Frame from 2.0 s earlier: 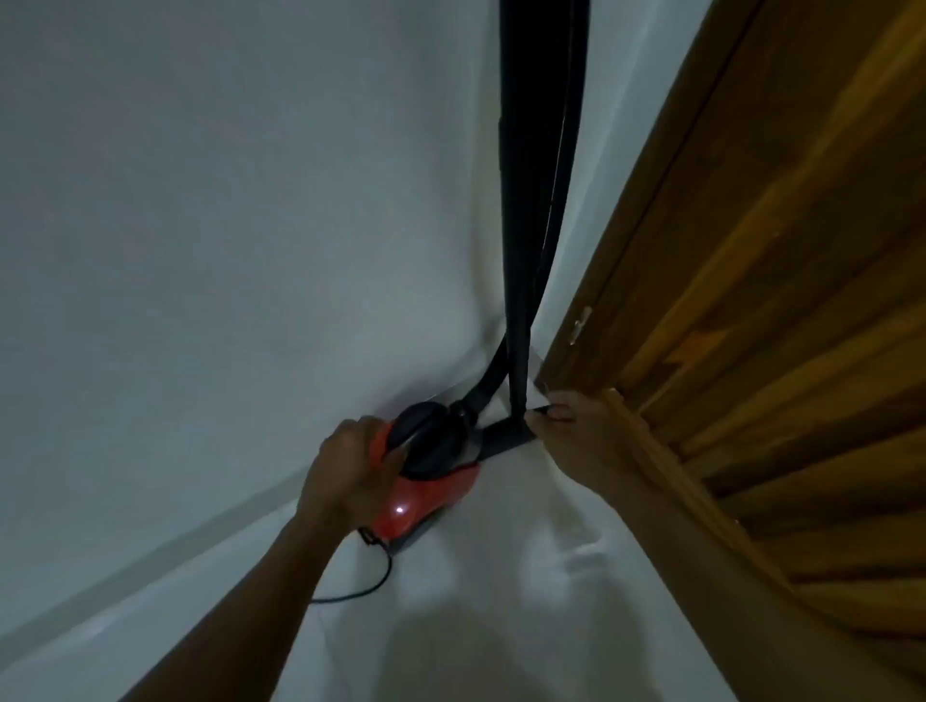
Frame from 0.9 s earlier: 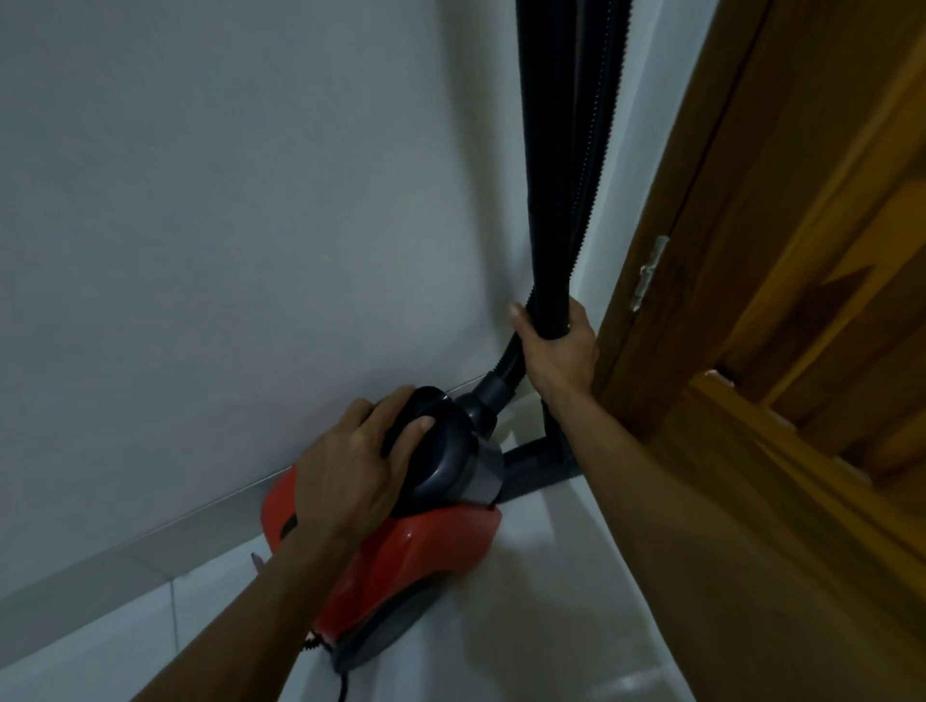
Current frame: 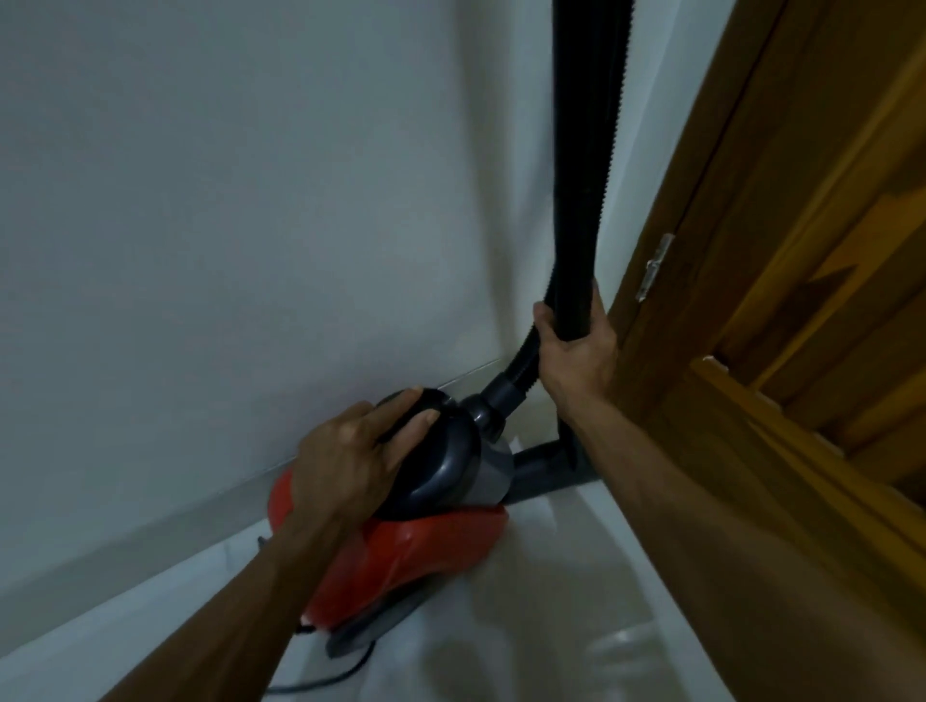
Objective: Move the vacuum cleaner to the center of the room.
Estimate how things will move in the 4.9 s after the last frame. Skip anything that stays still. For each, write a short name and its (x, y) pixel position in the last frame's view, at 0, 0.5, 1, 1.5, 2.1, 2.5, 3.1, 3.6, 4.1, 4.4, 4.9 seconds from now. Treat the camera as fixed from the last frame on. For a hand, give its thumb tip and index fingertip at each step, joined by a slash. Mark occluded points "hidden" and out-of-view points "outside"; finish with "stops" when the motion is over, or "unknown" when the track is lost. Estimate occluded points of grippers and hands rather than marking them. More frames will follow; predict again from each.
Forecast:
black vacuum wand with floor nozzle: (576, 239) outside hidden hidden hidden hidden hidden hidden hidden hidden hidden
right hand: (536, 306)/(583, 276) outside unknown

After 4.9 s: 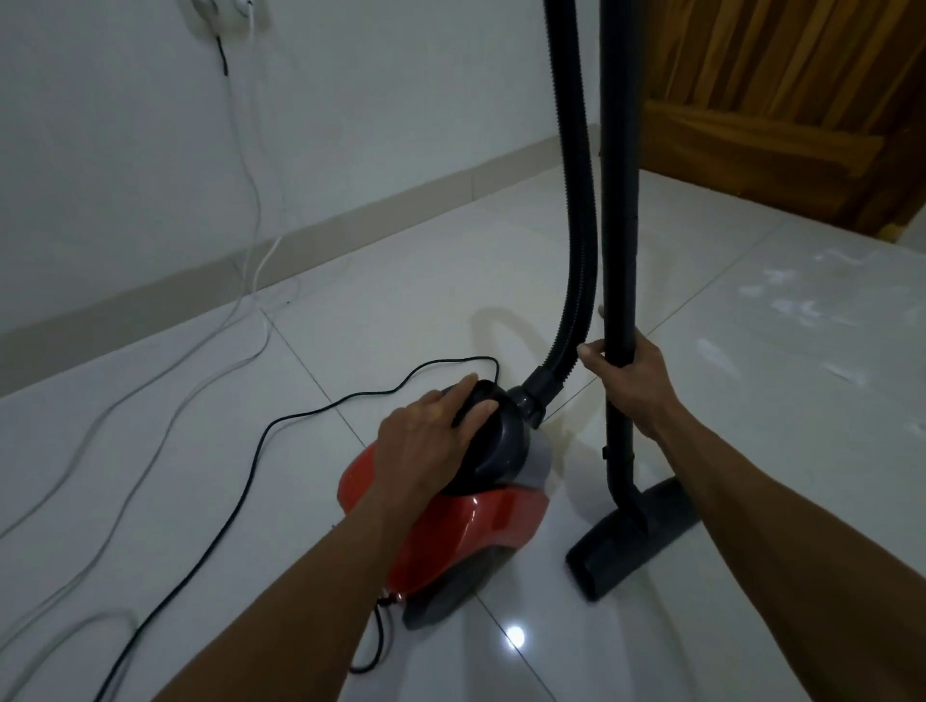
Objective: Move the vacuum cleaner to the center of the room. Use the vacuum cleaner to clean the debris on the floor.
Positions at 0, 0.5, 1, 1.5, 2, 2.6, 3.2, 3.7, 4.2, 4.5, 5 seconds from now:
black vacuum wand with floor nozzle: (619, 275) (609, 283) (603, 288) (588, 293) (596, 290) (622, 248) (562, 270) (561, 246) (582, 360) (527, 397) (488, 349)
left hand: (486, 411)/(475, 370) (441, 491)/(384, 455) (437, 525)/(362, 500) (446, 517)/(380, 499) (443, 521)/(378, 495) (627, 309)/(629, 238) (563, 302)/(535, 229) (628, 283)/(587, 249) (577, 337)/(560, 352) (509, 356)/(514, 381) (447, 291)/(442, 317)
right hand: (580, 348)/(592, 330) (560, 342)/(579, 317) (558, 354)/(578, 334) (547, 356)/(564, 348) (551, 358)/(568, 346) (574, 355)/(591, 329) (575, 378)/(591, 364) (679, 335)/(643, 340) (664, 352)/(655, 356) (606, 381)/(638, 409) (575, 333)/(615, 358)

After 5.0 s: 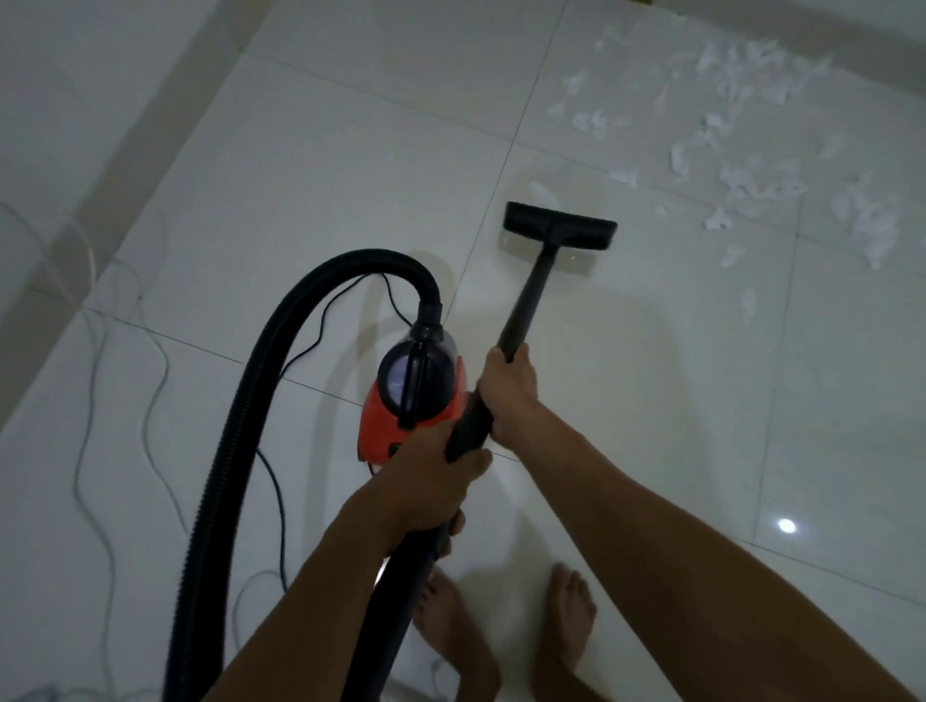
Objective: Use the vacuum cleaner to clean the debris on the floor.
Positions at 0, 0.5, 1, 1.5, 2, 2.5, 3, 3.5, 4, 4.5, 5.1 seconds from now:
black vacuum wand with floor nozzle: (479, 412) (499, 419) (476, 413) (459, 401) (477, 336) (512, 203) (528, 106) (545, 47) (566, 11) outside outside
left hand: (492, 452)/(488, 454) (511, 494)/(505, 483) (486, 468)/(480, 456) (466, 425)/(469, 431) (487, 345)/(493, 352) (538, 173)/(523, 175) (546, 76)/(535, 93) outside/(552, 7) outside outside outside
right hand: (500, 355)/(517, 343) (502, 348)/(516, 339) (484, 361)/(494, 352) (472, 341)/(498, 324) (483, 286)/(495, 278) (515, 174)/(524, 175) (537, 80)/(550, 85) (560, 20)/(567, 28) outside outside outside

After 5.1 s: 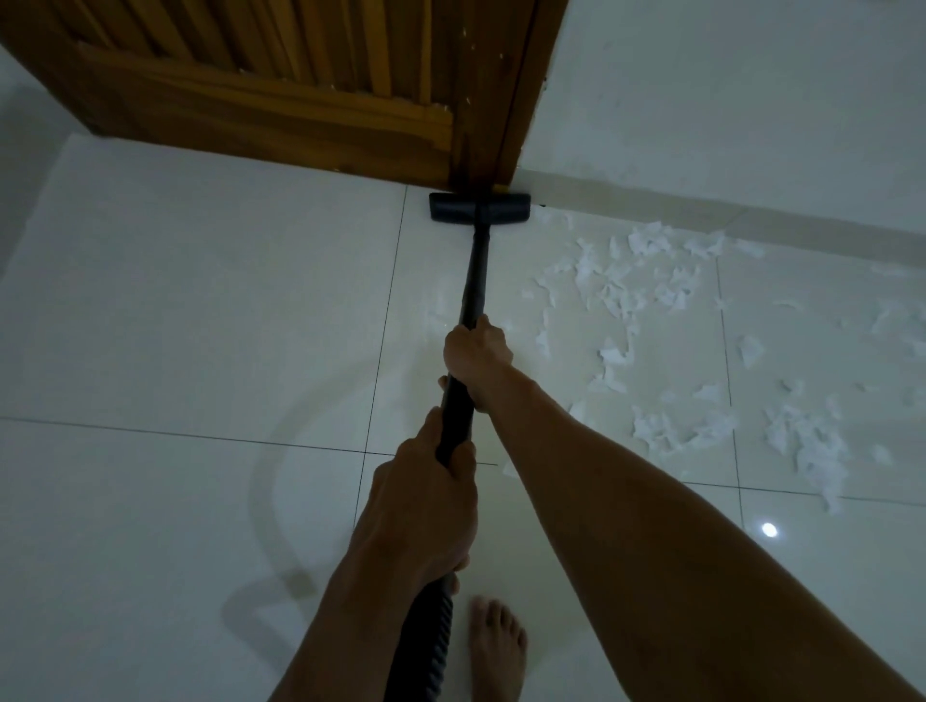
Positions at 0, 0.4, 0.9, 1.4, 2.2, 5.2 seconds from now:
black vacuum wand with floor nozzle: (457, 412) (498, 413) (510, 458) (495, 595) outside outside
left hand: (464, 434)/(451, 403) (512, 435)/(496, 413) (528, 494)/(504, 464) (510, 683)/(488, 639) outside outside
right hand: (463, 336)/(473, 323) (500, 337)/(508, 328) (511, 374)/(513, 362) (497, 483)/(504, 462) (498, 677)/(507, 634) unknown

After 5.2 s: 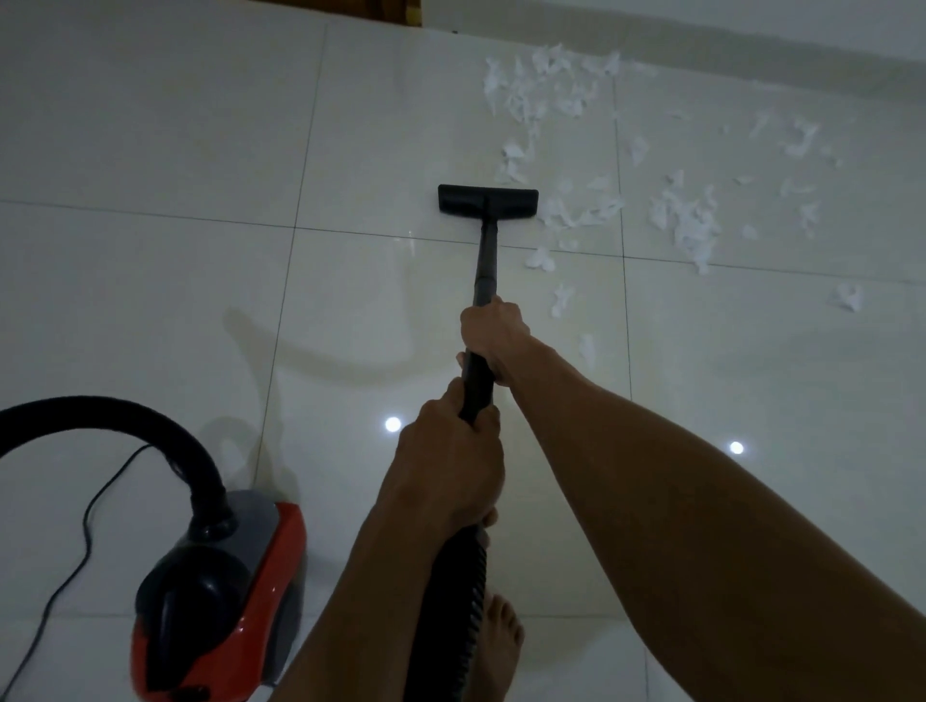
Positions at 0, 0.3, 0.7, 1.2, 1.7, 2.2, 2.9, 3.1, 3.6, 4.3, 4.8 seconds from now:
black vacuum wand with floor nozzle: (477, 388) (484, 333) (481, 258) (479, 205) (478, 140) (477, 102) (541, 103) (543, 121) (547, 189) (559, 297) (571, 405)
left hand: (489, 401)/(485, 391) (493, 330)/(488, 327) (490, 244)/(488, 243) (491, 184)/(487, 187) (487, 110)/(482, 115) (485, 70)/(479, 77) (554, 72)/(547, 78) (559, 89)/(551, 96) (566, 160)/(556, 174) (581, 286)/(571, 293) (600, 420)/(583, 409)

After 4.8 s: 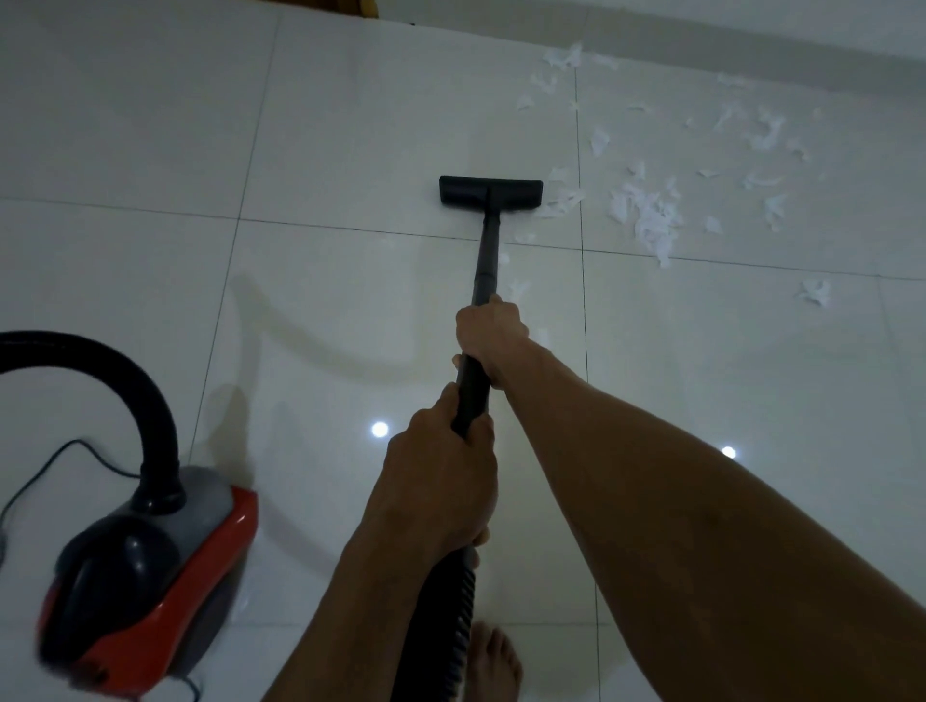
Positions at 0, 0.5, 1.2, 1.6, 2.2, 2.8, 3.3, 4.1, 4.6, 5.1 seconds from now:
black vacuum wand with floor nozzle: (473, 391) (468, 500) (433, 688) outside outside (571, 689) (572, 517) (592, 246) (578, 156) (563, 89)
left hand: (480, 402)/(473, 392) (479, 544)/(473, 526) outside outside outside outside (610, 565)/(593, 547) (625, 225)/(614, 228) (608, 117)/(595, 119) (586, 46)/(573, 63)
right hand: (471, 322)/(478, 314) (469, 413)/(486, 394) (442, 562)/(460, 536) (463, 655)/(484, 609) outside/(559, 672) (560, 580)/(567, 553) (556, 431)/(562, 416) (578, 198)/(581, 196) (570, 121)/(572, 125) (557, 57)/(560, 64)

